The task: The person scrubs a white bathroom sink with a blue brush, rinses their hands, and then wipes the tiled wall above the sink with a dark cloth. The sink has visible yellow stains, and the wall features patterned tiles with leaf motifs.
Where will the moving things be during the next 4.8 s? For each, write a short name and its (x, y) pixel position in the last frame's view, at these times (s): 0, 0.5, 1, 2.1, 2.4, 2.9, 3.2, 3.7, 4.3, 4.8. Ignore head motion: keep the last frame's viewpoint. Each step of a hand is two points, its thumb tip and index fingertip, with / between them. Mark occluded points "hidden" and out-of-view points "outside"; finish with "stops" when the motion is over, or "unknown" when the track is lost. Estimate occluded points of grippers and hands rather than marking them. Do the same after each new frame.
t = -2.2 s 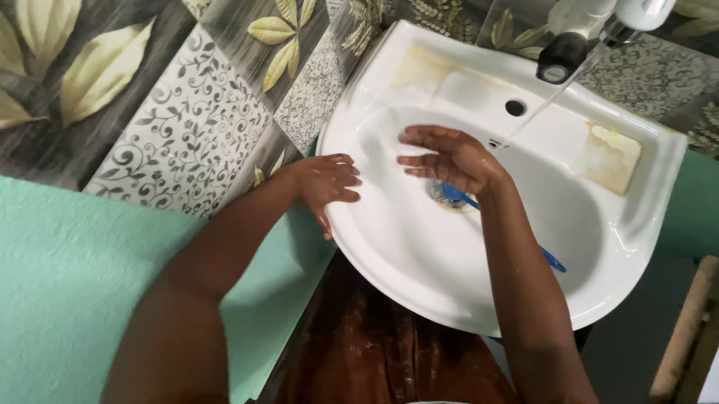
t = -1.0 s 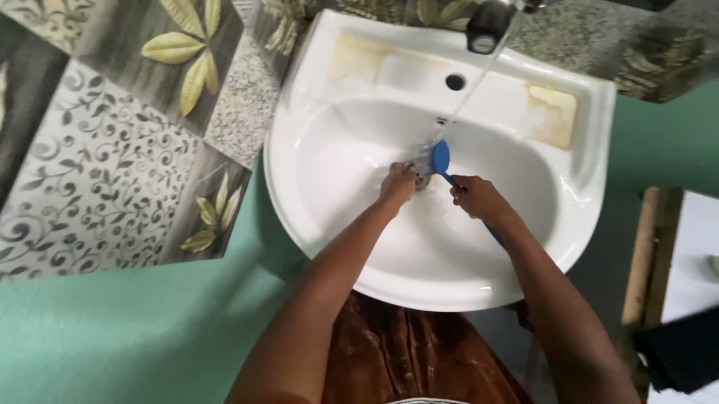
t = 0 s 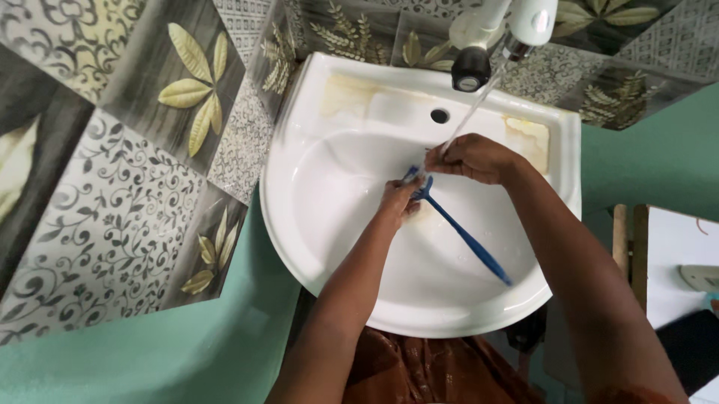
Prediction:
blue long-handled scrub brush: (456, 226) (462, 218) (456, 213) (450, 214) (461, 214) (464, 217) (471, 215) (487, 219) (494, 215) (437, 218)
black tap knob: (471, 70) (471, 70) (462, 68) (487, 60) stops
left hand: (420, 180)/(406, 184) (423, 186)/(403, 183) (423, 180)/(407, 178) (401, 169)/(408, 171) (413, 164)/(420, 169) (414, 173)/(417, 175) (415, 174)/(418, 175) (426, 186)/(419, 184) (414, 168)/(411, 173) (434, 191)/(428, 190)
right hand: (443, 152)/(431, 156) (471, 157)/(454, 153) (449, 93)/(474, 49) (429, 170)/(422, 170) (430, 167)/(423, 169) (432, 169)/(426, 170) (432, 164)/(426, 166) (440, 168)/(434, 170) (440, 170)/(431, 169) (442, 158)/(441, 160)

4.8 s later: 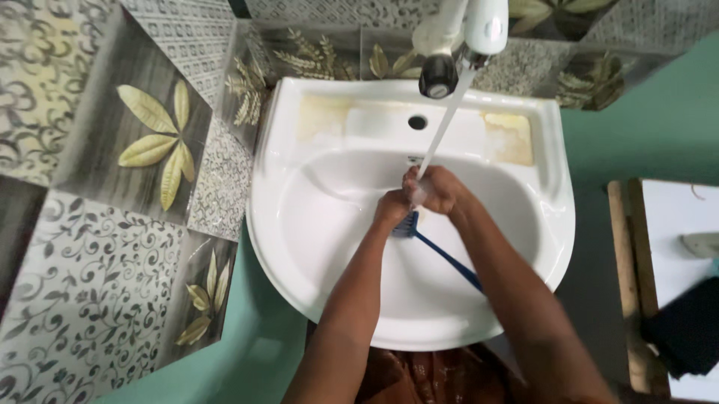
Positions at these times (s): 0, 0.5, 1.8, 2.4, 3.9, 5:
left hand: (416, 201)/(410, 201) (369, 166)/(371, 157) (336, 134)/(312, 114) (333, 133)/(318, 122) (407, 117)/(428, 125) (408, 115)/(414, 114)
right hand: (414, 170)/(413, 172) (390, 138)/(386, 134) (322, 64)/(310, 65) (448, 134)/(445, 136) (444, 144)/(434, 132) (448, 116)/(446, 116)

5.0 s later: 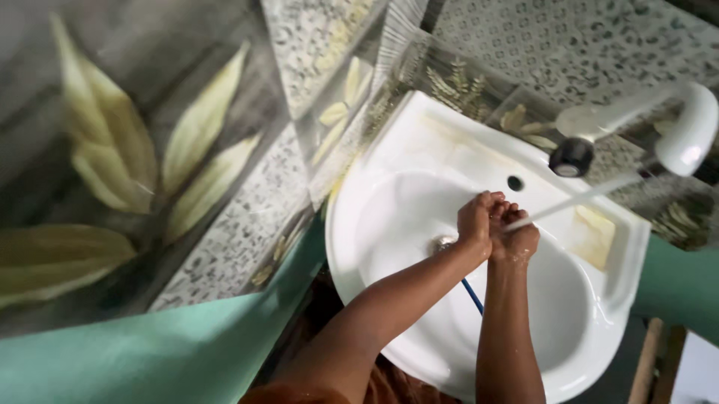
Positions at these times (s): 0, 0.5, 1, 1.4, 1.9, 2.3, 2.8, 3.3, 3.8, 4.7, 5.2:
left hand: (494, 194)/(499, 196) (484, 191)/(498, 204) (455, 129)/(473, 136) (387, 132)/(384, 121) (372, 187)/(368, 165) (374, 165)/(367, 141) (316, 204)/(334, 194) (320, 196)/(330, 191) (392, 194)/(395, 167) (431, 152)/(430, 130) (445, 205)/(449, 201)
right hand: (520, 213)/(519, 212) (511, 218)/(509, 213) (495, 144)/(490, 143) (402, 121)/(392, 116) (420, 115)/(410, 106) (368, 129)/(372, 108) (369, 113)/(375, 99) (397, 169)/(392, 156) (415, 180)/(412, 173) (454, 148)/(447, 141) (481, 235)/(480, 229)

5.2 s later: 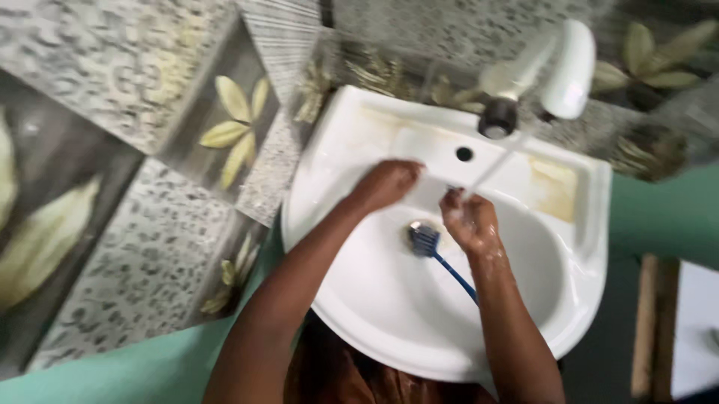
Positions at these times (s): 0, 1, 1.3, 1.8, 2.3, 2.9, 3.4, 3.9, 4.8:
blue long-handled scrub brush: (455, 275) (455, 275) (455, 275) (455, 275) (455, 275) (459, 303) (468, 288) (451, 277) (449, 284)
black tap knob: (498, 118) (498, 118) (498, 118) (519, 133) (506, 129) (492, 130) stops
left hand: (418, 175)/(422, 169) (474, 223)/(474, 223) (466, 186)/(467, 185) (491, 108)/(505, 130) (510, 151)/(482, 127) (322, 238)/(325, 206) (322, 235)/(326, 211) (326, 233)/(328, 219) outside/(504, 361)
right hand: (465, 193)/(462, 187) (533, 175)/(524, 169) (558, 199)/(558, 199) (506, 228)/(492, 215) (446, 191)/(430, 192) (457, 311)/(444, 281) (470, 305)/(457, 272) (442, 289)/(428, 267) (578, 234)/(600, 213)

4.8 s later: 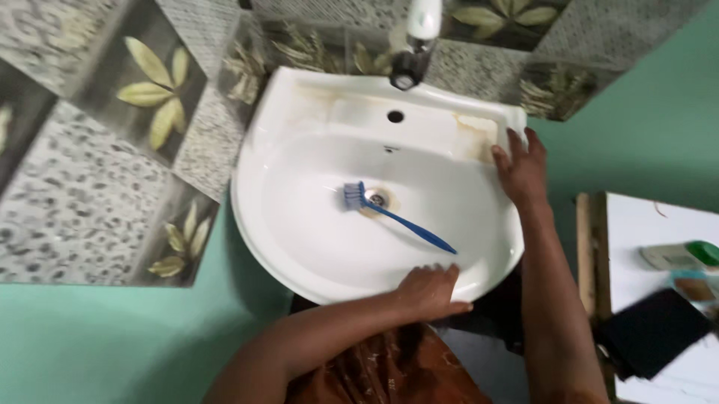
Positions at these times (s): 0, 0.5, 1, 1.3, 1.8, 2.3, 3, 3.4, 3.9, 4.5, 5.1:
dark folded cloth: (654, 333) (654, 333) (654, 333) (654, 333) (681, 308) (561, 288) (385, 199) (377, 190) stops
left hand: (470, 310)/(453, 272) (452, 327)/(449, 276) (398, 276)/(401, 269) (411, 278)/(410, 273) (605, 306)/(605, 301) (587, 289)/(554, 249) (376, 188)/(378, 180) (368, 182)/(371, 176) (376, 188)/(378, 183) (379, 193)/(377, 176) (371, 190)/(380, 174)
right hand: (494, 151)/(508, 129) (485, 229)/(504, 207) (429, 307)/(427, 285) (571, 307)/(567, 297) (650, 316)/(708, 311) (572, 302)/(577, 278) (381, 80)/(395, 83) (390, 78)/(402, 57) (387, 162)/(382, 159) (394, 157)/(388, 157) (398, 151)/(388, 154)

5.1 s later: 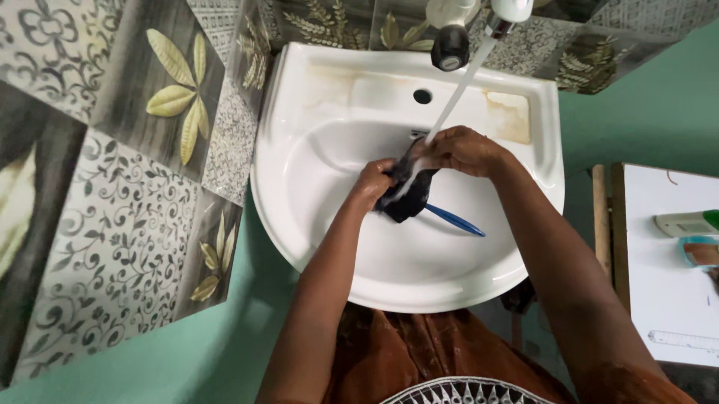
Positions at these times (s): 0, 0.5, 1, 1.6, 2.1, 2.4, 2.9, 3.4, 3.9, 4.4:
blue long-handled scrub brush: (431, 208) (431, 208) (431, 208) (431, 208) (431, 208) (430, 209) (461, 222) (470, 206) (466, 200) (480, 213)
dark folded cloth: (407, 187) (411, 188) (412, 185) (410, 184) (415, 177) (417, 159) (411, 164) (387, 187) (409, 172) (425, 176)
left hand: (396, 183)/(404, 165) (403, 178)/(400, 166) (397, 173)/(406, 159) (402, 165)/(412, 164) (415, 166)/(408, 135) (413, 153)/(407, 128) (406, 163)/(407, 139) (392, 191)/(384, 164) (401, 163)/(401, 149) (407, 156)/(412, 151)
right hand: (434, 146)/(422, 149) (432, 148)/(420, 147) (435, 148)/(423, 149) (439, 141)/(426, 139) (441, 161)/(429, 155) (435, 218)/(430, 208) (475, 227)/(468, 225) (482, 218)/(477, 208) (467, 200)/(464, 190) (429, 157)/(425, 158)

